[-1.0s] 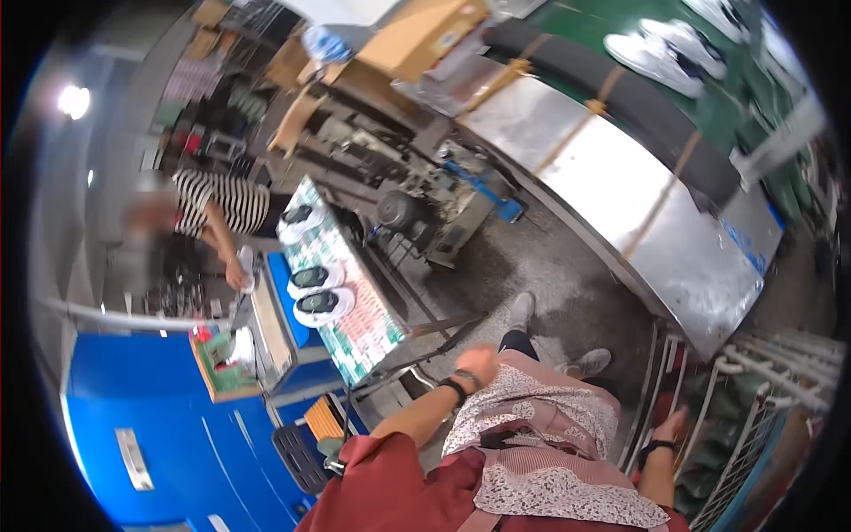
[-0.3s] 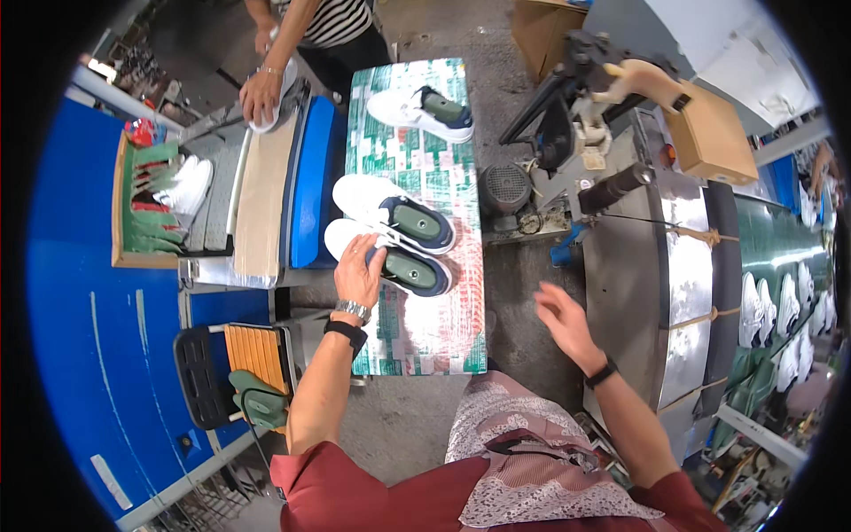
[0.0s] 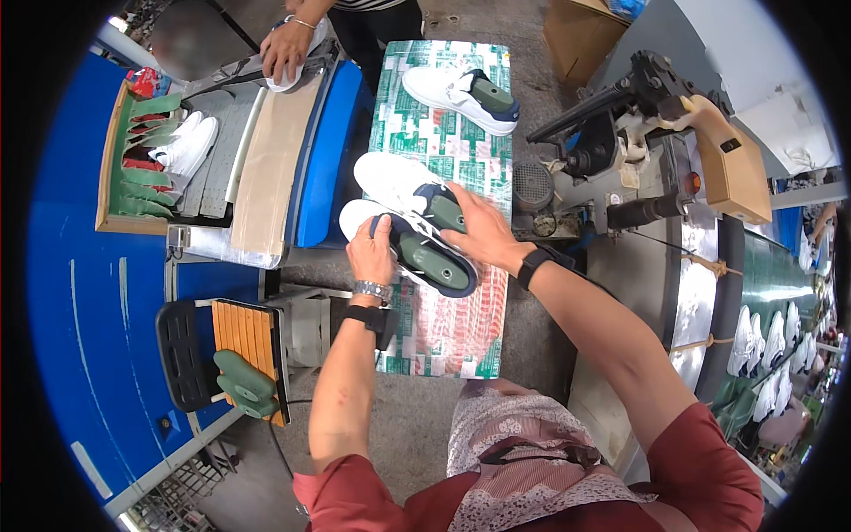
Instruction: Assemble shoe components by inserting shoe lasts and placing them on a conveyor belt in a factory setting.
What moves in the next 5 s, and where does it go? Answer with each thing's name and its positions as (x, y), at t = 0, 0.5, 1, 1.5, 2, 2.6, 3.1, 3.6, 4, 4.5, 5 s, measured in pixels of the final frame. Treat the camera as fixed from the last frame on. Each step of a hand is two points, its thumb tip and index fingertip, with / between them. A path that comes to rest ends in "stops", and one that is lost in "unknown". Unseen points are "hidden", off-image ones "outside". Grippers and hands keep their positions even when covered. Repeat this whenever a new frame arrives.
white sneaker with green last: (408, 250) (402, 260) (430, 288) (579, 363) (717, 396) (716, 361) (716, 264) (705, 251) (709, 263) (710, 265) (703, 255)
white sneaker with green last: (414, 192) (566, 300) (689, 354) (698, 357) stops
left hand: (387, 217)/(378, 220) (382, 245)/(373, 244) (405, 320)/(365, 266) (562, 372)/(526, 333) (703, 397)/(690, 368) (694, 355)/(686, 337) (694, 246)/(697, 246) (666, 229)/(686, 227) (654, 264)/(683, 257) (657, 269)/(682, 258) (684, 276)/(701, 280)
right hand: (451, 233)/(459, 187) (600, 326)/(605, 311) (688, 386)/(696, 381) (670, 353)/(687, 315) (750, 328)/(721, 336) (730, 344)/(721, 303) (724, 252)/(743, 217) (692, 240)/(726, 185) (691, 254)/(733, 206) (690, 256)/(735, 209) (729, 173)/(723, 172)

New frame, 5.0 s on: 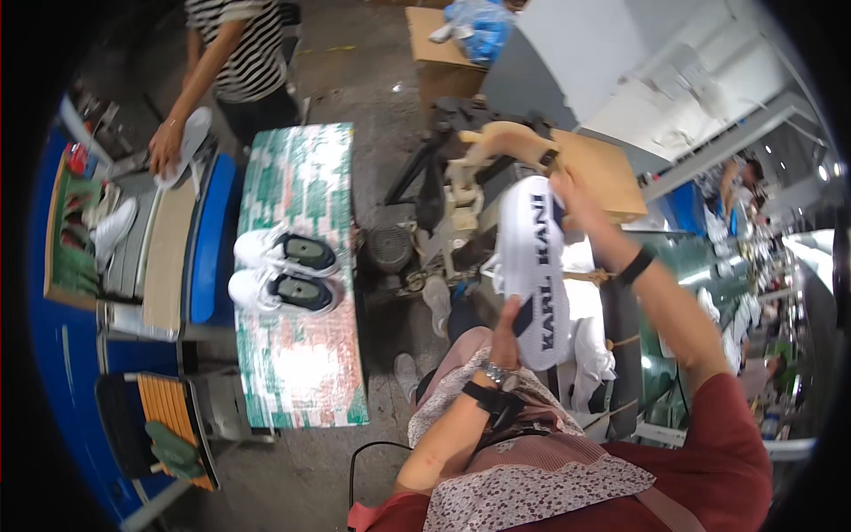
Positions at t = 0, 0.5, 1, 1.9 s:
white sneaker with green last: (535, 270) (533, 260) (530, 264) (537, 296)
left hand: (513, 296)/(545, 294) (529, 301)/(512, 301) (527, 303)/(506, 294) (511, 362)/(488, 336)
right hand: (540, 184)/(544, 185) (506, 204)/(490, 169) (517, 188)/(487, 161) (531, 224)/(548, 228)

